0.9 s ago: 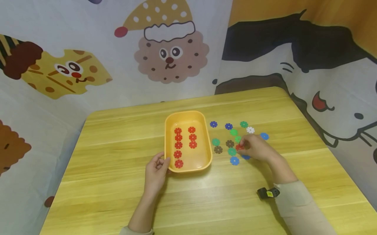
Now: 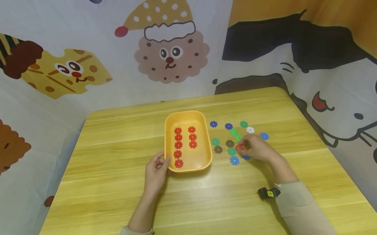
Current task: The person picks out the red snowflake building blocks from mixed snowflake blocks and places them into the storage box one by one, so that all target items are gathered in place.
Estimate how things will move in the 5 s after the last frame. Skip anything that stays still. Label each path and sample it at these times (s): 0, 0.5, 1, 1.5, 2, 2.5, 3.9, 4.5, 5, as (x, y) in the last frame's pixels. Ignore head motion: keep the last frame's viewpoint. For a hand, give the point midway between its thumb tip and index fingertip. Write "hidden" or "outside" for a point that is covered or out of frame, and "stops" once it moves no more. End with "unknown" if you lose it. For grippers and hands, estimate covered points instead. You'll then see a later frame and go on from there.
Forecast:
red snowflake block: (240, 148) (240, 148) (239, 145) (234, 140) (223, 139) (209, 141) (194, 151) stops
right hand: (240, 151) (239, 151) (239, 151) (232, 144) (221, 141) (207, 143) (193, 151) (209, 138) (228, 138)

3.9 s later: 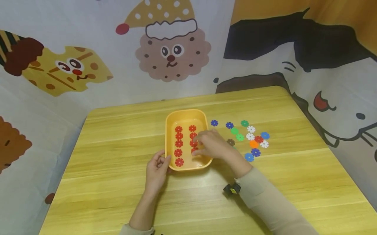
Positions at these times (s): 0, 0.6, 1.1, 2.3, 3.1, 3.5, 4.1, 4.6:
red snowflake block: (259, 139) (259, 139) (259, 139) (259, 138) (260, 140) (259, 139) (236, 138) (226, 138)
right hand: (193, 149) (210, 137) (229, 137) (258, 140) (259, 141) (257, 142) (235, 141) (225, 140)

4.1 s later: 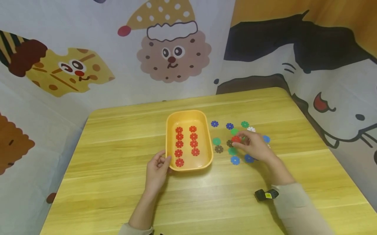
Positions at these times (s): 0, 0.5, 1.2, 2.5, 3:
red snowflake block: (236, 139) (226, 139) (213, 140) (196, 151) (196, 160)
right hand: (235, 142) (225, 140) (211, 142) (195, 153) (195, 157)

